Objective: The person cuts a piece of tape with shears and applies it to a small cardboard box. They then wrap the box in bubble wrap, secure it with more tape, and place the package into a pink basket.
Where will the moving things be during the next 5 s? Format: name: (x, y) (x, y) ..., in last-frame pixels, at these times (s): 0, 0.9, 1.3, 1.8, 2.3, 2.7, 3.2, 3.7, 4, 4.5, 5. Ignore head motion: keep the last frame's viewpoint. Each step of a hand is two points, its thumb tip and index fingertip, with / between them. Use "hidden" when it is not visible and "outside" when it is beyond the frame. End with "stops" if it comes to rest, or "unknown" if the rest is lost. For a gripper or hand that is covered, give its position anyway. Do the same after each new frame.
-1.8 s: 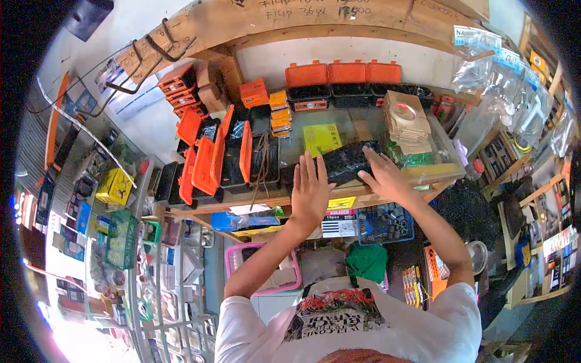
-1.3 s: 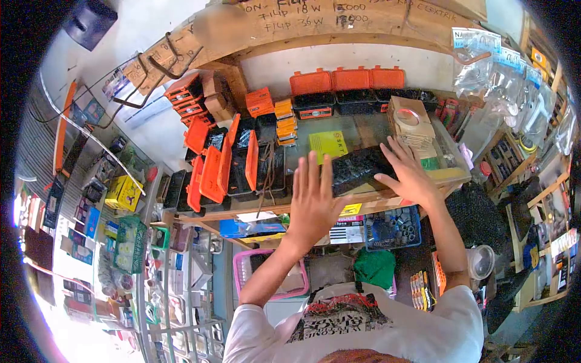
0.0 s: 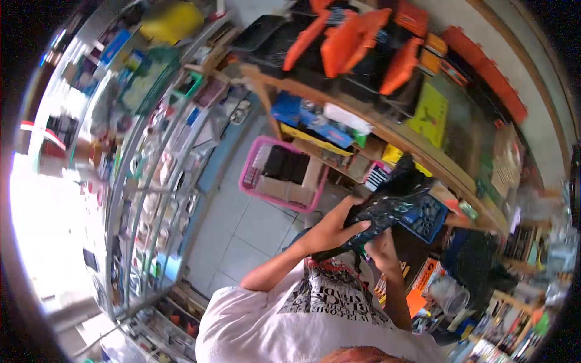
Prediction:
long black wrapped package: (383, 207) (280, 208) (274, 201) (286, 191) (293, 192) (296, 194) (295, 194) (299, 200) stops
left hand: (367, 224)/(365, 201) (282, 207)/(280, 211) (284, 206)/(285, 208) (298, 201)/(298, 202) (292, 190)/(282, 180) (297, 198)/(283, 187) (291, 202)/(280, 192) (284, 245)/(281, 246) (285, 221)/(284, 222) (317, 210)/(316, 210) (304, 216)/(304, 214)
right hand: (365, 242)/(377, 213) (283, 225)/(292, 205) (290, 221)/(291, 200) (309, 203)/(302, 187) (317, 202)/(327, 194) (314, 207)/(322, 197) (330, 207)/(336, 197) (368, 243)/(372, 242) (380, 256)/(379, 254) (513, 194)/(516, 190) (519, 177)/(522, 174)

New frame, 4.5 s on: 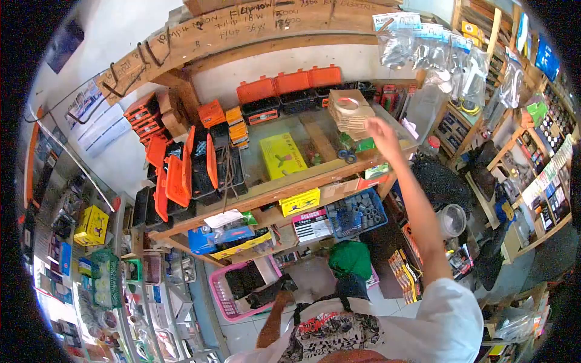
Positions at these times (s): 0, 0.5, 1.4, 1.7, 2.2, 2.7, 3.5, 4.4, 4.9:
roll of clear tape: (347, 104) (341, 100) (395, 207) (429, 211) (434, 210) (401, 241) (392, 312) (355, 294) (339, 290)
dark-handled scissors: (347, 152) (347, 152) (347, 152) (347, 152) (347, 152) (347, 152) (347, 152) (334, 159) (310, 150)
left hand: (289, 289)/(291, 289) (284, 300)/(285, 299) (420, 209)/(409, 176) (447, 216)/(446, 193) (454, 219)/(452, 212) (406, 239)/(400, 240) (386, 315)/(379, 312) (344, 283)/(340, 285) (327, 278)/(326, 278)
right hand: (366, 126)/(366, 121) (351, 115)/(351, 110) (427, 223)/(434, 222) (475, 210)/(457, 191) (457, 234)/(452, 220) (425, 261)/(425, 250) (412, 292)/(403, 293) (337, 160)/(332, 158) (321, 148)/(320, 146)

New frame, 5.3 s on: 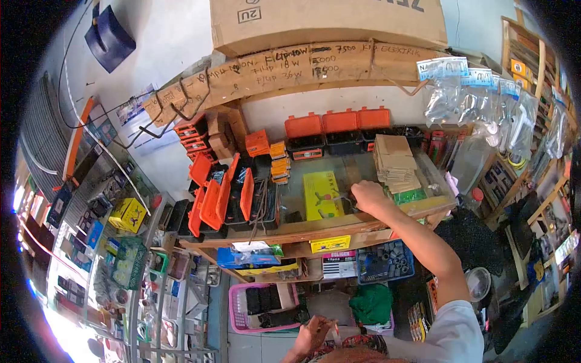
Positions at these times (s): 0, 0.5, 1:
roll of clear tape: (335, 334) (328, 329) (321, 326)
dark-handled scissors: (347, 199) (363, 180) (359, 193)
left hand: (329, 326)/(327, 324) (323, 322)/(317, 320) (316, 317)/(312, 313)
right hand: (359, 199)/(359, 196) (368, 191)/(370, 188) (366, 200)/(367, 186)

